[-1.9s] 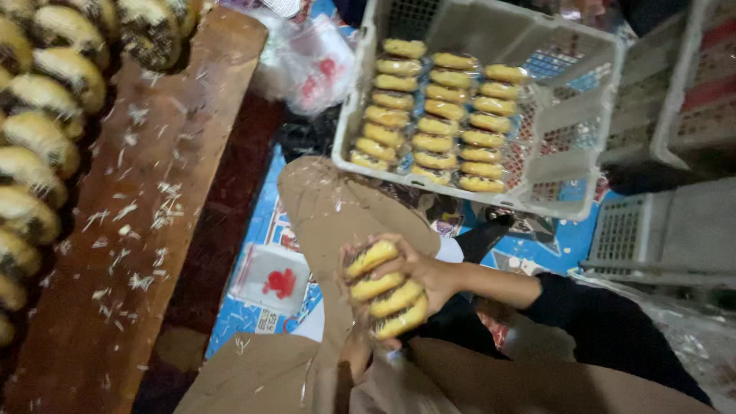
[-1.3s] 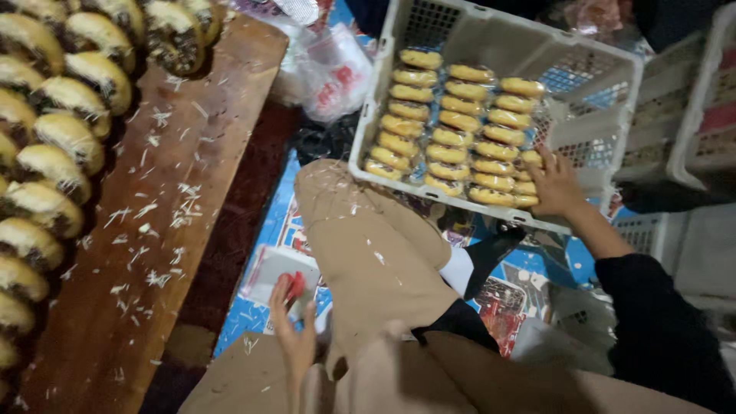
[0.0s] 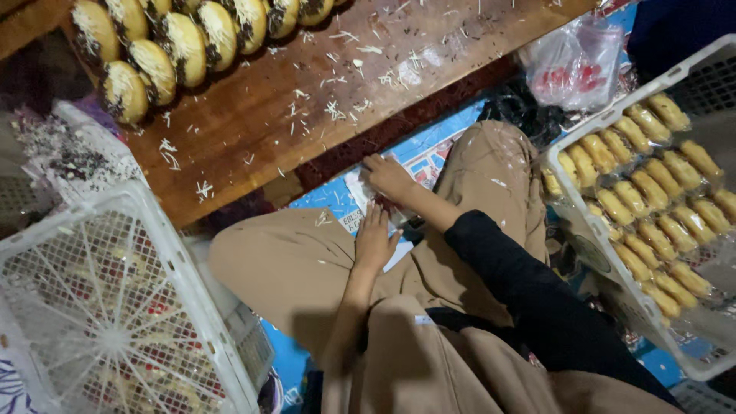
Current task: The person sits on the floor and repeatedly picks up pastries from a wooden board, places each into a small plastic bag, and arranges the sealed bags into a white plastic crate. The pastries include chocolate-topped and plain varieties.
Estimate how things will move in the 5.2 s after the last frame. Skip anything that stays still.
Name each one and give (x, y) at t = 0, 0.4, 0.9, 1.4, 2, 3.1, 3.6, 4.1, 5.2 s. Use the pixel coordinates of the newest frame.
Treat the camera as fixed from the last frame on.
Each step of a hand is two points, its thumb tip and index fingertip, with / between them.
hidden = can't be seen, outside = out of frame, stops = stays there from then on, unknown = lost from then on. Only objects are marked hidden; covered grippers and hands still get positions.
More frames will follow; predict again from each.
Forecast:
chocolate cheese donut: hidden hidden hidden outside (404, 158) (388, 273) (377, 241) (322, 296) (331, 185)
clear plastic bag with red logo: (379, 198) (387, 207) (475, 137) (317, 159) (344, 169) (390, 282) (372, 255) (322, 309) (332, 185)
left hand: (400, 231)/(383, 210) (373, 196)/(361, 186) (424, 163)/(415, 120) (282, 149)/(293, 142) (315, 170)/(320, 138) (358, 229)/(365, 215) (361, 283)/(353, 282) (268, 282)/(273, 282) (348, 187)/(322, 182)
right hand: (370, 182)/(367, 177) (393, 203)/(393, 194) (429, 167)/(429, 115) outside (412, 194)/(430, 97) (406, 267)/(365, 237) (389, 279)/(378, 270) (413, 222)/(388, 191) (382, 204)/(381, 199)

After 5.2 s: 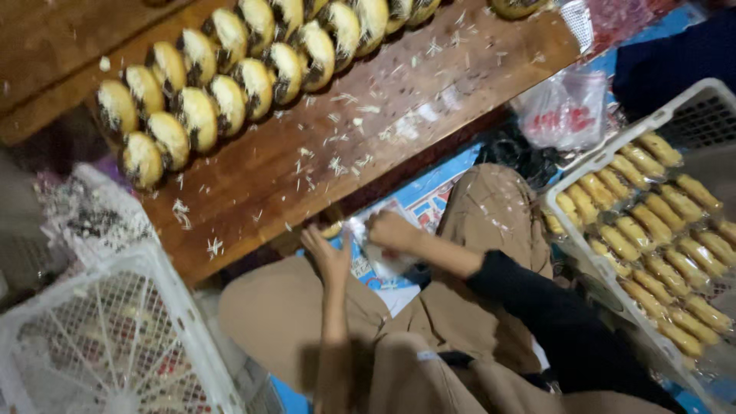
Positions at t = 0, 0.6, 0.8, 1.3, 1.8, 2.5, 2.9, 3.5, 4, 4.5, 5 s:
chocolate cheese donut: (517, 6) (517, 6) (517, 6) outside (359, 220) (361, 278) (411, 328) (313, 378) (294, 314) (312, 239) hidden
clear plastic bag with red logo: (385, 246) (430, 175) (398, 177) (292, 202) (346, 215) (358, 273) (394, 314) (321, 364) (299, 314) (318, 236) hidden
clear plastic bag with red logo: hidden (382, 244) (382, 244) (382, 244) (382, 244) (382, 244) (382, 244) (382, 244) (382, 244) (379, 251) (358, 234)
left hand: (346, 231)/(321, 227) (471, 206)/(474, 173) (385, 183)/(382, 153) (253, 193)/(284, 172) (302, 224)/(311, 185) (341, 283)/(333, 255) (376, 307)/(366, 303) (268, 338)/(270, 332) (276, 331)/(273, 335) (305, 248)/(295, 250) (357, 299)/(345, 274)
right hand: (380, 246)/(379, 240) (433, 172)/(437, 132) (409, 205)/(396, 159) (476, 20)/outside (356, 246)/(364, 163) (362, 297)/(343, 260) (409, 305)/(394, 287) (404, 272)/(374, 246) (345, 282)/(348, 280) (375, 246)/(377, 241) (352, 258)/(336, 226)

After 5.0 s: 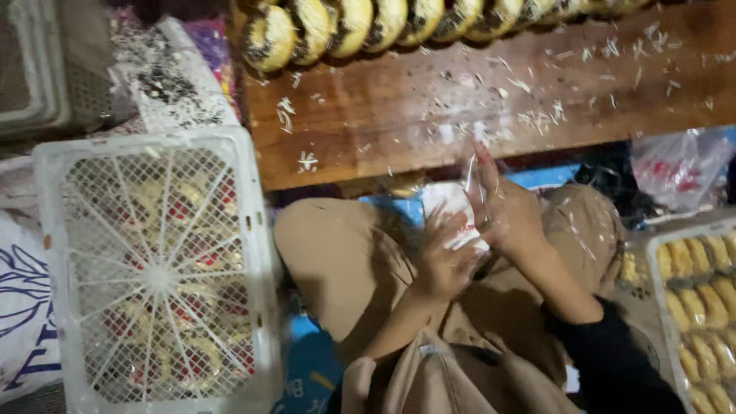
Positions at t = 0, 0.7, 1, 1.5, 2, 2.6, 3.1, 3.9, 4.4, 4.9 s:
chocolate cheese donut: (268, 39) (251, 59) (334, 186) (379, 200) (489, 267) (414, 335) (352, 259) hidden hidden hidden
clear plastic bag with red logo: (481, 190) (238, 187) (294, 180) (374, 210) (495, 279) (424, 347) (353, 264) hidden hidden hidden
clear plastic bag with red logo: hidden hidden hidden hidden hidden (472, 232) (472, 232) (479, 206) (515, 273) (489, 206)
left hand: (479, 255)/(475, 225) (195, 189)/(212, 178) (246, 188)/(254, 163) (372, 221)/(353, 186) (474, 311)/(475, 305) (391, 364)/(392, 359) (332, 283)/(330, 277) (422, 200)/(411, 195) (479, 208)/(497, 220) (481, 267)/(488, 235)
right hand: (462, 212)/(461, 173) (239, 93)/outside (328, 221)/(336, 124) (406, 234)/(410, 185) (519, 303)/(499, 286) (559, 227)/(548, 206) (395, 258)/(396, 267) (501, 190)/(503, 188) (519, 252)/(511, 233) (447, 249)/(457, 186)

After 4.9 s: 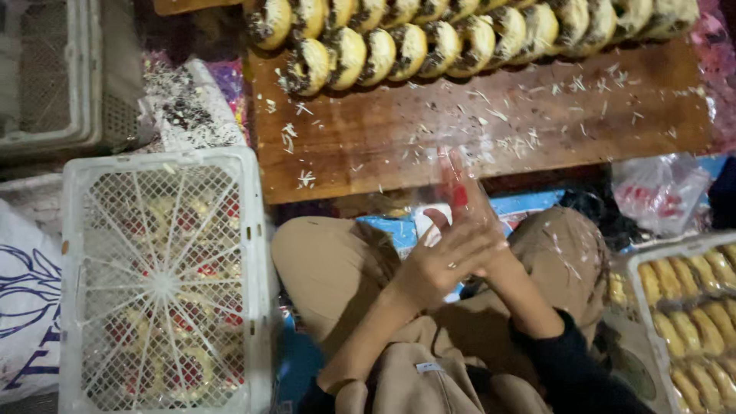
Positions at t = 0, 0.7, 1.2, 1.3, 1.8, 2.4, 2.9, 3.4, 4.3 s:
chocolate cheese donut: (306, 67) (295, 68) (293, 104) (320, 125) (375, 204) (384, 215) (395, 214) (441, 222) (440, 260)
clear plastic bag with red logo: (458, 198) (244, 179) (254, 187) (259, 186) (336, 194) (372, 218) (401, 226) (445, 237) (466, 280)
left hand: (461, 264)/(466, 235) (211, 181)/(233, 154) (221, 198)/(244, 161) (226, 199)/(246, 161) (311, 196)/(321, 155) (367, 233)/(377, 176) (370, 211)/(385, 193) (407, 240)/(395, 218) (440, 290)/(446, 286)
right hand: (433, 252)/(439, 192) (308, 90)/(291, 27) (290, 127)/(291, 42) (319, 150)/(321, 61) (375, 240)/(412, 150) (393, 255)/(434, 177) (421, 250)/(434, 183) (442, 249)/(450, 203) (535, 221)/(530, 198)

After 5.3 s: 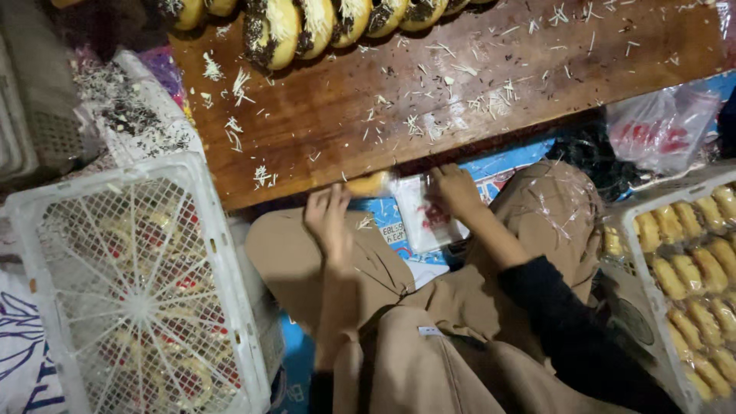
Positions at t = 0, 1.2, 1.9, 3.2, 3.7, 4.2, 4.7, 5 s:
stack of bagged chocolate donuts: hidden (593, 328) outside hidden hidden hidden hidden hidden
clear plastic bag with red logo: (429, 213) (429, 213) (429, 213) (434, 214) (451, 230) (406, 158) (252, 186) (248, 174)
left hand: (335, 194)/(332, 197) (607, 372)/(622, 299) (531, 261)/(523, 205) (426, 228)/(408, 212) (451, 209)/(450, 202) (432, 195)/(437, 164) (207, 170)/(216, 160) (193, 169)/(212, 137)
right hand: (429, 197)/(434, 186) (563, 380)/(626, 308) outside (434, 199)/(428, 186) (462, 232)/(455, 223) (387, 184)/(376, 126) (294, 85)/(273, 20) (291, 76)/outside

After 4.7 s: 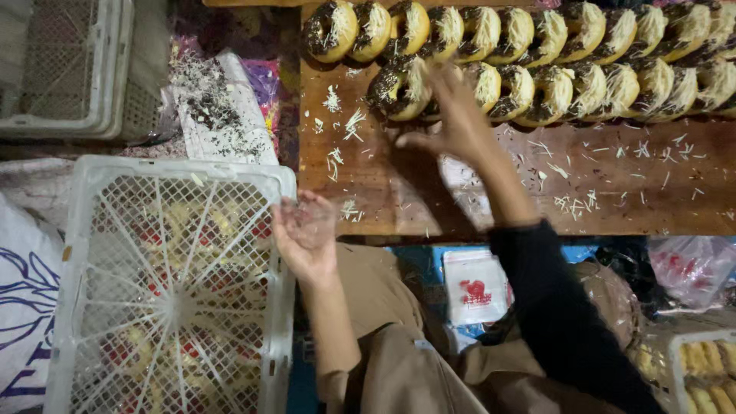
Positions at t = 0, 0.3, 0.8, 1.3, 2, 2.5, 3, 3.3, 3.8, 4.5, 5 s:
chocolate cheese donut: (400, 89) (400, 108) (437, 266) (476, 281) (583, 377) (480, 358) (371, 300) (414, 251) (427, 242) hidden hidden
chocolate cheese donut: (453, 108) (453, 108) (453, 108) (453, 108) (453, 108) (453, 108) (453, 108) (453, 108) (453, 108) (453, 108) (432, 100)
clear plastic bag with red logo: (304, 221) (305, 210) (425, 267) (478, 292) (588, 393) (492, 384) (375, 307) (418, 253) (430, 244) hidden hidden
clear plastic bag with red logo: (475, 289) (475, 289) (475, 289) (475, 289) (475, 289) (475, 289) (475, 289) (475, 289) (473, 297) (475, 284) (329, 225)
left hand: (281, 205)/(293, 197) (273, 204)/(298, 175) (397, 275)/(406, 217) (494, 335)/(495, 266) outside (471, 333)/(463, 333) (359, 322)/(354, 331) (399, 255)/(389, 258) (458, 265)/(450, 256) (439, 274)/(443, 247) (284, 222)/(318, 194)
right hand: (401, 150)/(403, 89) (399, 140)/(427, 54) (442, 317)/(509, 244) (554, 376)/(612, 328) outside (549, 377)/(546, 336) (398, 309)/(404, 312) (476, 281)/(476, 267) (485, 300)/(485, 294) (453, 334)/(457, 272) (428, 124)/(440, 53)

